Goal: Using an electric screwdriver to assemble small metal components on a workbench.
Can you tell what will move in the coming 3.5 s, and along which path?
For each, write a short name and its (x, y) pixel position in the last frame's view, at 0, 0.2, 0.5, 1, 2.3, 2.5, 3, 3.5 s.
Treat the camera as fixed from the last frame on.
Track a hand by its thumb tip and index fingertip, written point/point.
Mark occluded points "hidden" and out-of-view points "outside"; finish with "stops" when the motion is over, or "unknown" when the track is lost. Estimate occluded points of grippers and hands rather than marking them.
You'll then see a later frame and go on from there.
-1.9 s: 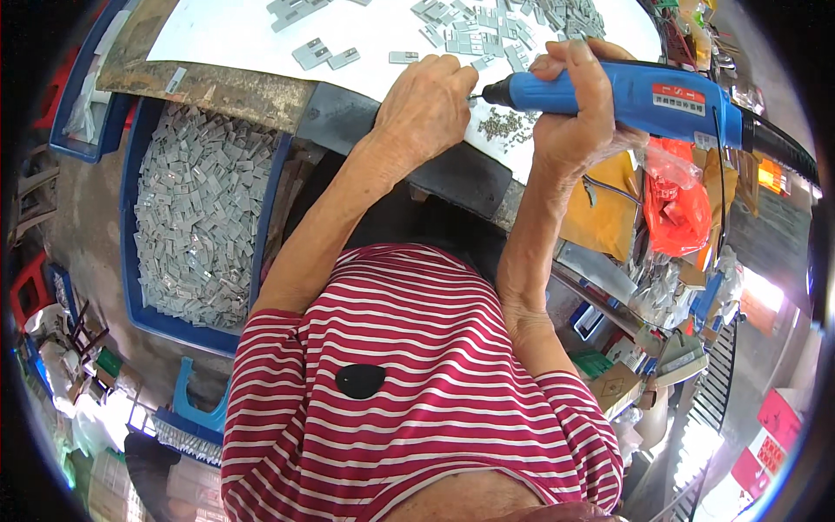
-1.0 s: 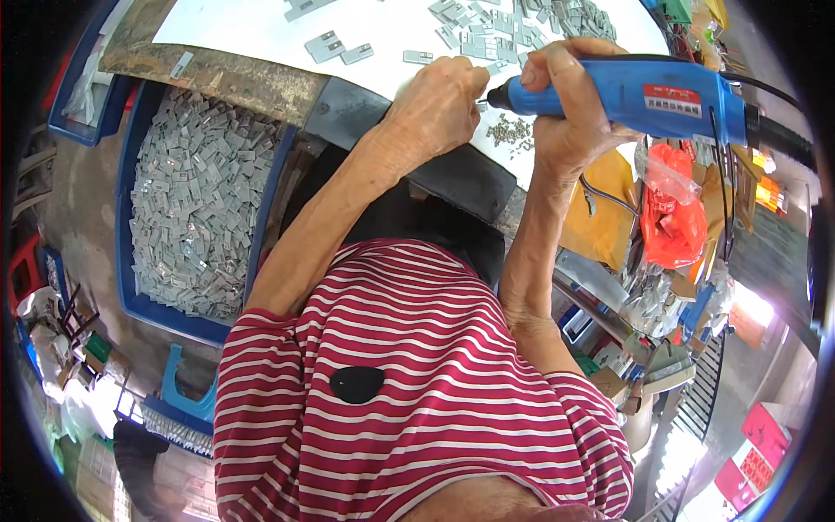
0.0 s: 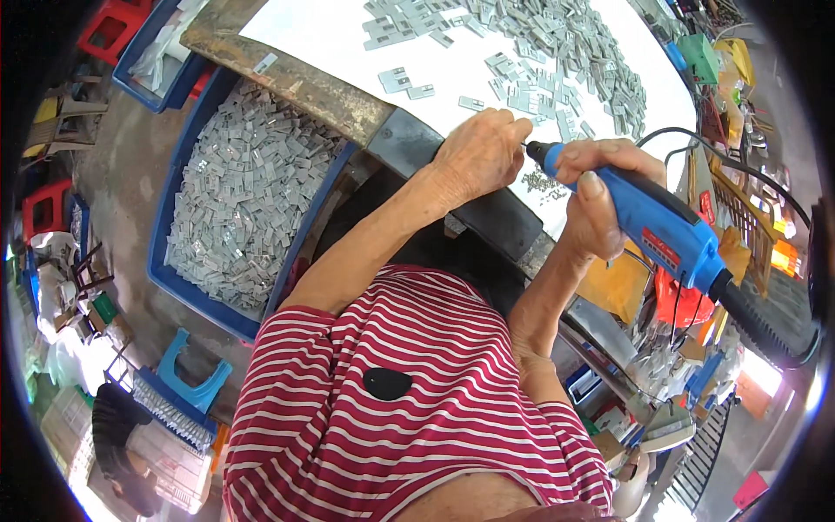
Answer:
blue electric screwdriver: (639, 213) (640, 225) (674, 255) (660, 265) (646, 295) (642, 300) (635, 300) (610, 310)
small grey metal plate: hidden hidden hidden hidden (353, 115) (350, 113) (285, 140) hidden
left hand: (515, 149)/(514, 142) (515, 147)/(509, 144) (514, 145)/(510, 140) (458, 94)/(467, 89) (403, 160)/(412, 148) (354, 117)/(356, 100) (279, 142)/(282, 128) (397, 231)/(404, 225)
right hand: (578, 176)/(620, 150) (586, 197)/(633, 167) (664, 261)/(700, 223) (654, 262)/(678, 225) (659, 300)/(670, 266) (651, 303)/(663, 271) (638, 303)/(650, 272) (589, 305)/(601, 282)

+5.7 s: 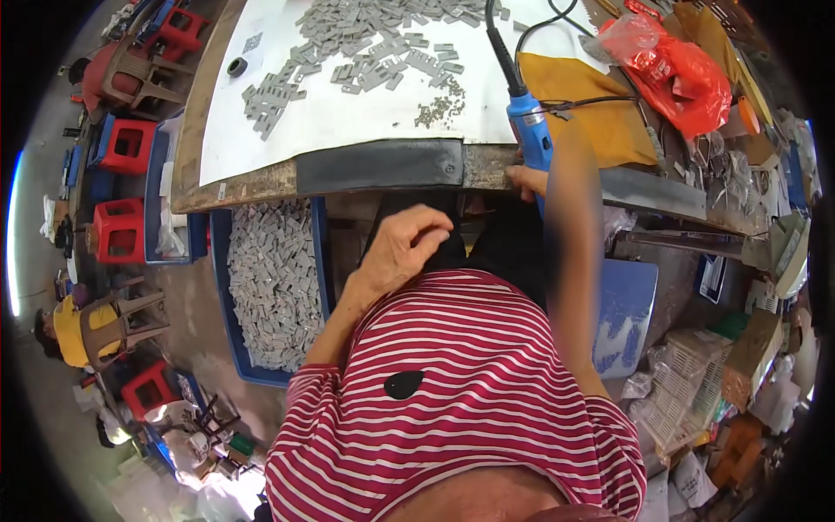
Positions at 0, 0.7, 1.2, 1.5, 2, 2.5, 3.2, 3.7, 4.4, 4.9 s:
blue electric screwdriver: (536, 150) (540, 157) (512, 161) (503, 169) (499, 192) (567, 169) (618, 116) (628, 128) (616, 125) (615, 120)
left hand: (442, 238)/(445, 229) (411, 128)/(403, 110) (425, 129)/(423, 112) (420, 121)/(418, 106) (405, 128)/(402, 118) (416, 111)/(416, 97) (426, 115)/(432, 95) (428, 116)/(436, 99) stops
right hand: (511, 172)/(520, 159) (513, 176)/(521, 162) (508, 183)/(517, 172) (506, 189)/(516, 165) (505, 198)/(510, 170) (535, 180)/(546, 170) (592, 96)/(611, 107) (602, 109)/(632, 124) (591, 108)/(623, 111) (591, 108)/(623, 111)

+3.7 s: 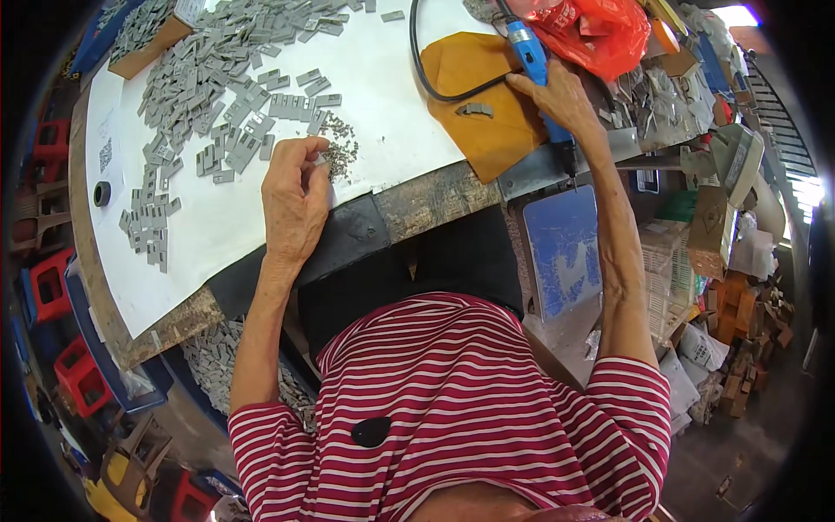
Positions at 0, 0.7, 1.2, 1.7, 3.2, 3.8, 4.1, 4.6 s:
blue electric screwdriver: (541, 87) (529, 89) stops
left hand: (321, 168)/(323, 145) (325, 168)/(329, 150) (323, 168)/(327, 151) (311, 161)/(309, 138) (210, 162)/(199, 141) (217, 158)/(206, 138) (218, 159)/(207, 139) (205, 168)/(196, 151)
right hand: (511, 79)/(545, 82) (499, 82)/(533, 71) (499, 82)/(534, 71) (495, 65)/(511, 49) (320, 100)/(323, 71) (305, 107)/(304, 78) (297, 112)/(296, 87) (359, 96)/(352, 73)

